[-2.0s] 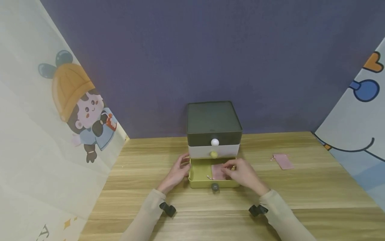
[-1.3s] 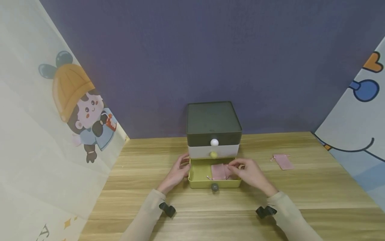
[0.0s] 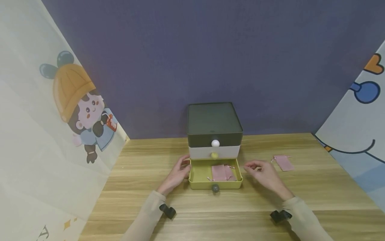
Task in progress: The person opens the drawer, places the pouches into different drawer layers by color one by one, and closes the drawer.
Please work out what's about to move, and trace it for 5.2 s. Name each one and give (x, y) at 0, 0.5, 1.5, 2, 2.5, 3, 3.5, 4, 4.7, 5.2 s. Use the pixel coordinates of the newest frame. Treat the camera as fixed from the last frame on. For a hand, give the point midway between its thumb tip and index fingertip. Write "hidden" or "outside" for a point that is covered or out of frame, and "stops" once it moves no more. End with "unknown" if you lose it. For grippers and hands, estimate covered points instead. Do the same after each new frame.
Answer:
right hand: (247, 169) (252, 168) (264, 167) (269, 167) (274, 166) (279, 163) (284, 164) (289, 164) (287, 167) (286, 168)

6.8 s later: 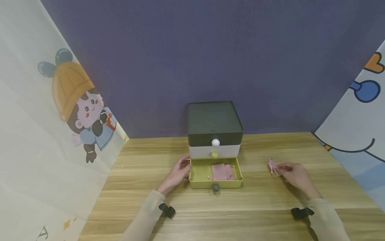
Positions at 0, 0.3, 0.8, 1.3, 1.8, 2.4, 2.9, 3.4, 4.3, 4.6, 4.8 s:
pink drawstring pouch: (273, 166) (271, 166) (268, 166) (266, 167) (264, 168) (261, 169) (259, 169) (253, 172) (249, 174) stops
right hand: (280, 169) (278, 170) (274, 171) (272, 171) (270, 171) (265, 172) (263, 172) (258, 174) (252, 176) (250, 176) (248, 177)

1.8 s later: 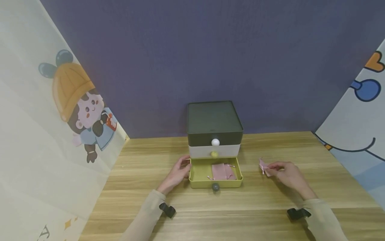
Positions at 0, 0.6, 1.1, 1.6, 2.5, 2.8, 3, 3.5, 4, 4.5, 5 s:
pink drawstring pouch: (264, 167) (261, 168) (259, 169) (253, 171) (249, 174) (247, 174) (246, 174) (244, 175) (238, 175) (234, 174) (230, 173)
right hand: (270, 171) (265, 172) (263, 172) (258, 174) (252, 176) (250, 176) (248, 176) (247, 176) (243, 179) (239, 178) (235, 176)

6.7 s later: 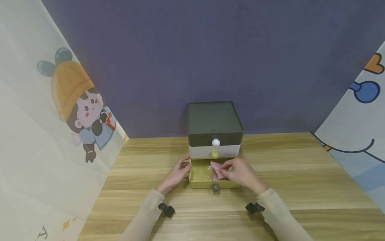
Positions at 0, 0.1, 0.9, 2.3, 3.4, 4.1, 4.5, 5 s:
right hand: (222, 172) (222, 172) (218, 173) (219, 172) (221, 175) (221, 184) (218, 191) (217, 192)

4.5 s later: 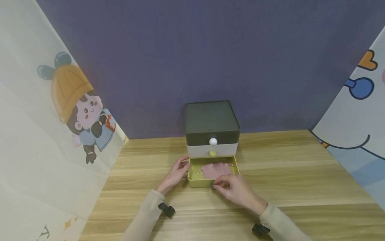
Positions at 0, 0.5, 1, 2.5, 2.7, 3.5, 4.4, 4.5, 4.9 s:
right hand: (216, 189) (215, 190) (215, 190) (216, 185) (216, 184) (215, 183) (215, 181) stops

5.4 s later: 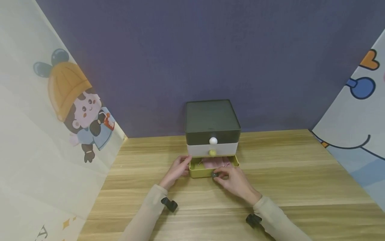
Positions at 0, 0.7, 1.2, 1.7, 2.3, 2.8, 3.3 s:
yellow-green drawer with dark knob: (214, 170) (214, 168) (213, 167) (213, 165) (213, 163) stops
right hand: (216, 178) (215, 176) (215, 172) (214, 170) (214, 168) stops

